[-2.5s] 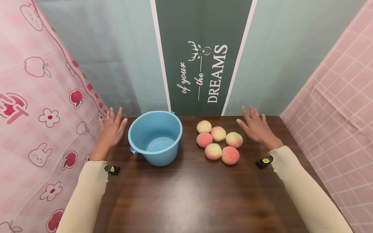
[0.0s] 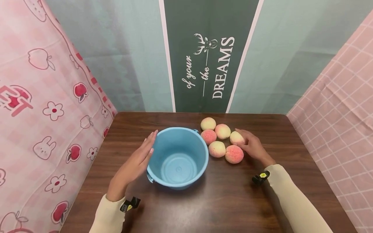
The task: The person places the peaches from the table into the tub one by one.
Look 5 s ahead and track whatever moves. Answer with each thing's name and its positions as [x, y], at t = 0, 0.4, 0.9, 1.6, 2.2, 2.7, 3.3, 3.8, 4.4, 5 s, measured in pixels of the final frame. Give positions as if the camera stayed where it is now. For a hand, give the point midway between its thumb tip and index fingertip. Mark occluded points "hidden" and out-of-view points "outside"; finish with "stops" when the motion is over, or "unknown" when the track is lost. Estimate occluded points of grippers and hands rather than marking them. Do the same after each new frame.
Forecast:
yellow and pink peach: [237, 138] [240, 136] [241, 129] [219, 133] [195, 150] [189, 154] [172, 165] stops
right hand: [240, 137] [244, 134] [246, 126] [223, 130] [198, 149] [192, 152] [201, 145] [222, 141] [239, 148] [244, 153]

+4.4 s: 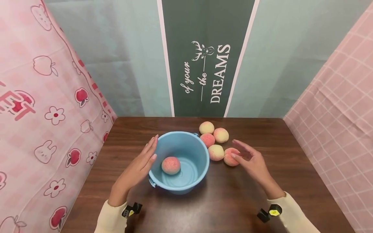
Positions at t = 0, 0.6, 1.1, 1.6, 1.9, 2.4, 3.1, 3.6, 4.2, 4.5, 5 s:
mostly pink peach: [232, 157] [232, 157] [233, 156] [233, 156] [233, 156] [233, 156] [233, 156] [233, 153] [235, 149] [234, 148] [231, 145]
right hand: [237, 149] [242, 154] [241, 156] [238, 157] [237, 156] [237, 156] [238, 157] [239, 153] [240, 149] [239, 149] [236, 146]

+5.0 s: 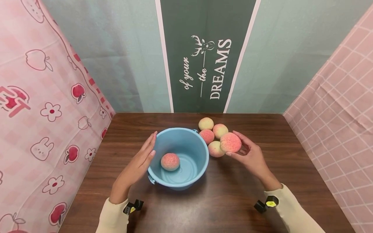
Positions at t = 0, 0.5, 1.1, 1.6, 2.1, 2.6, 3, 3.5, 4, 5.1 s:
mostly pink peach: [230, 143] [228, 142] [222, 141] [211, 142] [200, 148] [193, 150] [189, 170] stops
right hand: [235, 144] [233, 142] [227, 142] [216, 144] [204, 149] [198, 152] [202, 147] [214, 138] [222, 135] [224, 146]

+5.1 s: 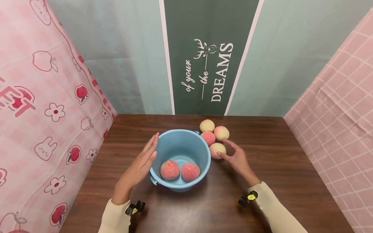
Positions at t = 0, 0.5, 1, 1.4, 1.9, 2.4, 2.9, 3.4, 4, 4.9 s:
yellow and pink peach: [218, 151] [218, 149] [219, 149] [219, 148] [219, 148] [218, 149] [219, 149] [221, 146] [220, 143] [219, 141]
right hand: [225, 147] [224, 148] [222, 148] [223, 148] [222, 148] [222, 149] [223, 148] [226, 146] [225, 143] [225, 140]

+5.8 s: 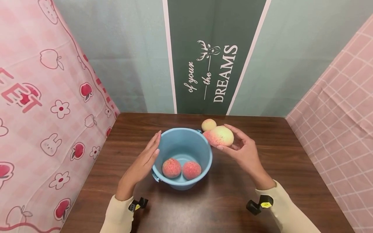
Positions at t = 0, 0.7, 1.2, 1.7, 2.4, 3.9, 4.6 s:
yellow and pink peach: [221, 137] [211, 143] [207, 145] [183, 155] stops
right hand: [226, 137] [216, 143] [212, 145] [212, 145] [224, 133] [229, 133] [229, 133]

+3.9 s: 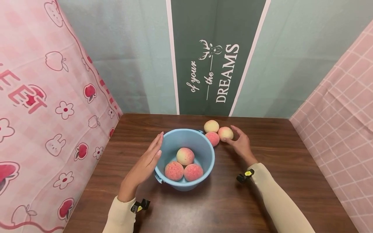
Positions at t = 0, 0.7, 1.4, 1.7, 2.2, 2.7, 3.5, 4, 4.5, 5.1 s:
yellow and pink peach: [226, 134] [226, 133] [228, 131] [229, 130] [227, 129] [224, 128] [216, 126] [209, 130] [199, 138] [183, 171]
right hand: [232, 133] [231, 133] [233, 132] [234, 130] [233, 129] [230, 127] [222, 127] [216, 131] [204, 140] [204, 139]

